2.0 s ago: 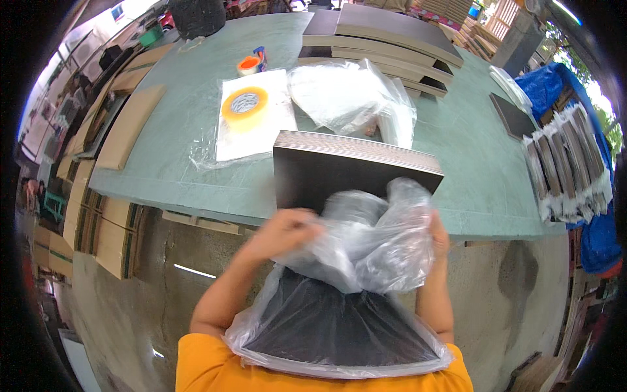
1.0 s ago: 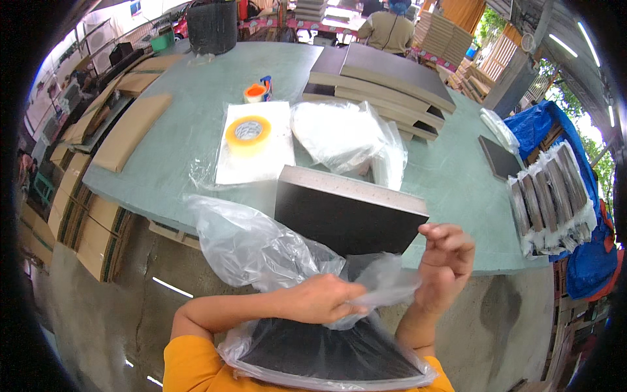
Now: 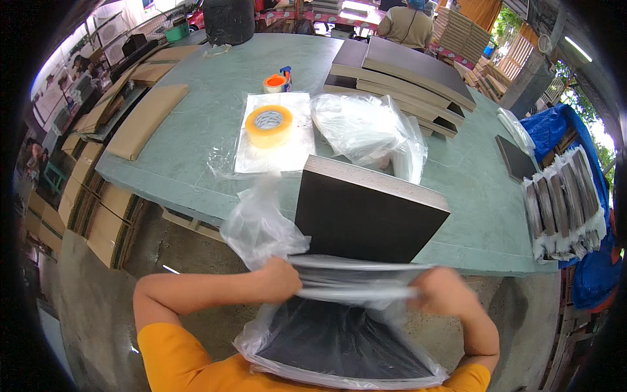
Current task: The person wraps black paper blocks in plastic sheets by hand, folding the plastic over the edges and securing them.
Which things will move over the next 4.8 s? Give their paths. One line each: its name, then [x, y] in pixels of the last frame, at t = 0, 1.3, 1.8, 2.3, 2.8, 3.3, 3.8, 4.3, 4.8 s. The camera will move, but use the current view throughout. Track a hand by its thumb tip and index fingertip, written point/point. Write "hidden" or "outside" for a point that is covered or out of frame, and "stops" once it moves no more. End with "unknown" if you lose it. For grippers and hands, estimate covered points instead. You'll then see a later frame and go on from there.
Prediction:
black and white board: [364, 218] [326, 330] [332, 344] [339, 331] [330, 336] [341, 334] stops
clear plastic bag: [353, 281] [338, 327] [340, 332] [351, 308] [328, 336] [341, 334] stops
clear plastic bag: [260, 227] [245, 254] [287, 246] [287, 246] [287, 246] [276, 254] [269, 259] [329, 251] [277, 278]
left hand: [284, 292]/[281, 288] [276, 278]/[278, 274] [294, 317]/[300, 315] [284, 292]/[297, 290] [285, 279]/[282, 273] [279, 278]/[279, 269] [358, 276]/[356, 272] [332, 189]/[327, 193] [326, 310]/[341, 297]
right hand: [413, 304]/[418, 292] [378, 299]/[375, 295] [376, 294]/[373, 297] [424, 281]/[413, 286] [361, 335]/[346, 317] [380, 322]/[362, 311] [338, 303]/[334, 290] [355, 268]/[358, 252] [396, 227]/[393, 235]

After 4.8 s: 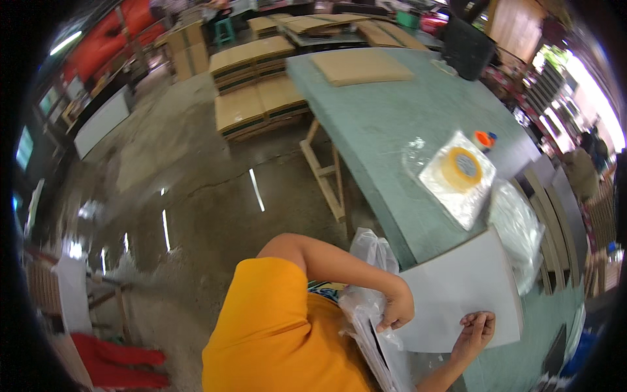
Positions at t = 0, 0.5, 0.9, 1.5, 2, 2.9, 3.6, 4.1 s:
black and white board: [456, 299] [456, 299] [456, 299] [456, 299] [456, 299] [456, 299] [401, 328] [389, 358]
clear plastic bag: [370, 274] [456, 280] [453, 302] [489, 266] [472, 319] [483, 292] [407, 328] [389, 358]
left hand: [377, 329]/[392, 329] [475, 253]/[469, 257] [476, 267]/[472, 262] [486, 282]/[493, 269] [484, 310]/[487, 312] [452, 225]/[459, 219] [373, 268]/[384, 272] [383, 289]/[383, 292]
right hand: [485, 314]/[476, 318] [427, 325]/[435, 310] [470, 321]/[466, 319] [482, 328]/[482, 324] [415, 349]/[412, 334] [497, 362]/[514, 346] [427, 376]/[423, 364] [435, 386]/[423, 369]

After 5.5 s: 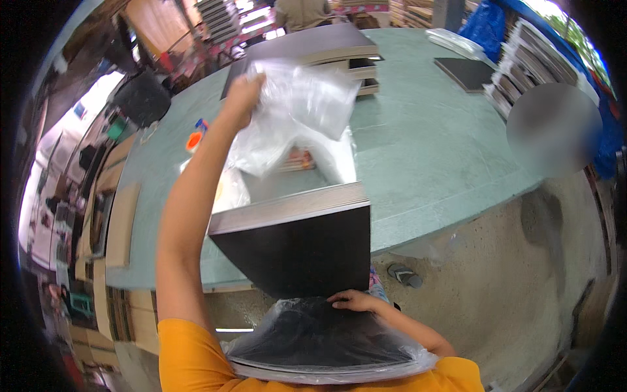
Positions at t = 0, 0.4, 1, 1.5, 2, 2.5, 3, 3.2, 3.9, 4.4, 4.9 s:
clear plastic bag: [302, 98] [264, 262] [291, 260] [304, 284] [296, 283] [273, 275] [255, 263] [253, 267] [298, 333] [343, 271] [286, 247]
clear plastic bag: hidden hidden hidden hidden hidden hidden hidden hidden [226, 284] [231, 291] [216, 316]
left hand: [260, 78]/[261, 83] [284, 284]/[284, 271] [242, 248]/[249, 245] [292, 289]/[294, 280] [299, 288]/[296, 270] [167, 283]/[164, 280] [201, 245]/[199, 241] [311, 311]/[304, 295] [230, 326]/[252, 325] [291, 322]/[280, 316] [218, 260]/[220, 225]
right hand: [334, 307]/[329, 301] [345, 308]/[337, 299] [338, 277]/[334, 271] [344, 271]/[342, 277] [322, 286]/[328, 281] [382, 250]/[374, 247] [350, 252]/[346, 259] [300, 294]/[300, 271] [339, 361]/[345, 356] [387, 243]/[376, 226] [401, 230]/[369, 195]

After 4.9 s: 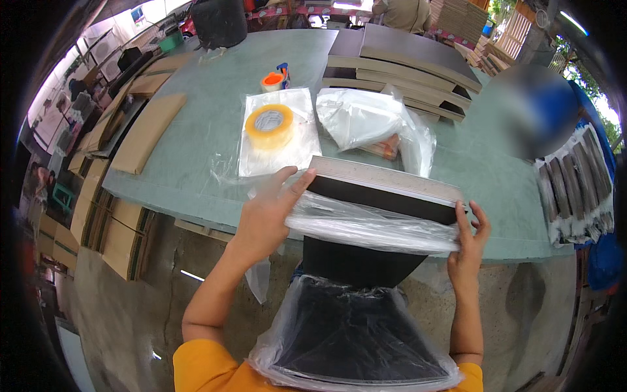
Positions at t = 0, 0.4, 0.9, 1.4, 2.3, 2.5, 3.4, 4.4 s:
black and white board: [372, 230] [366, 261] [353, 343] [350, 337] [373, 274] [374, 251] [351, 335] [350, 343]
clear plastic bag: [372, 223] [381, 243] [355, 344] [354, 344] [372, 275] [374, 252] [351, 332] [350, 343]
clear plastic bag: [259, 274] [253, 274] [263, 289] [266, 316] [266, 316] [266, 316] [266, 316] [364, 258]
left hand: [283, 211]/[313, 174] [291, 215]/[318, 189] [291, 293]/[299, 299] [286, 318]/[297, 315] [300, 264]/[304, 263] [295, 279]/[299, 277] [335, 310]/[335, 303] [362, 229]/[353, 220]
right hand: [463, 244]/[458, 204] [471, 264]/[476, 243] [409, 304]/[400, 296] [426, 302]/[419, 300] [420, 280]/[418, 280] [403, 284]/[402, 286] [366, 311]/[370, 295] [408, 260]/[408, 261]

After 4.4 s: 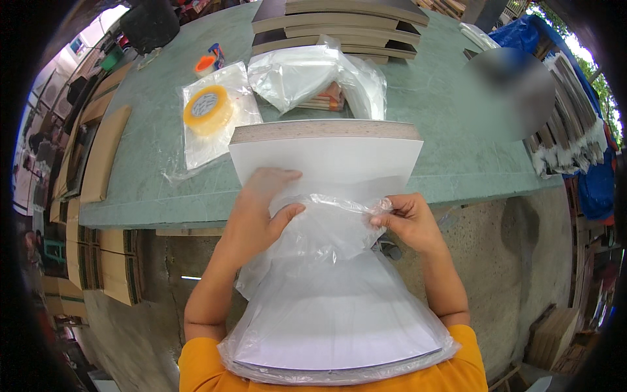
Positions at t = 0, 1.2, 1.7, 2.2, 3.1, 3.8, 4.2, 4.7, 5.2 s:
black and white board: [328, 181] [328, 181] [328, 181] [328, 181] [330, 280] [326, 302] [333, 304] stops
clear plastic bag: [323, 225] [314, 251] [348, 216] [368, 234] [330, 276] [326, 300] [333, 304] stops
left hand: [305, 196]/[292, 187] [262, 229]/[278, 215] [303, 268]/[289, 265] [287, 296]/[278, 282] [258, 273]/[270, 264] [259, 255]/[266, 249] [256, 283]/[263, 274] [319, 260]/[329, 247] [347, 85]/[343, 80]
right hand: [371, 219]/[373, 219] [360, 228]/[329, 231] [407, 230]/[402, 212] [445, 200]/[445, 173] [399, 256]/[388, 252] [367, 298]/[347, 290] [390, 281]/[365, 279] [335, 278]/[329, 264] unknown

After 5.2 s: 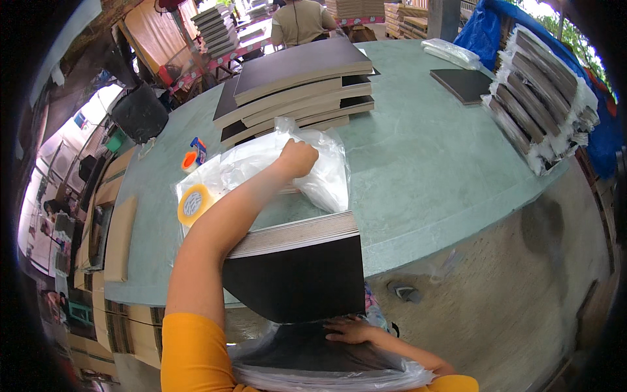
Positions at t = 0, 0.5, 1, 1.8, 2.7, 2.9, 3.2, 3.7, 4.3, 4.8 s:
clear plastic bag: [309, 165] [309, 151] [254, 297] [274, 296] [260, 326] [277, 328] [239, 305] [293, 326] [317, 300] [305, 307]
left hand: [309, 164]/[304, 159] [289, 134]/[283, 132] [267, 329]/[270, 319] [224, 280]/[228, 274] [280, 347]/[271, 332] [281, 320]/[275, 315] [202, 297]/[190, 290] [261, 308]/[274, 310] [259, 330]/[255, 324] [260, 360]/[259, 352]

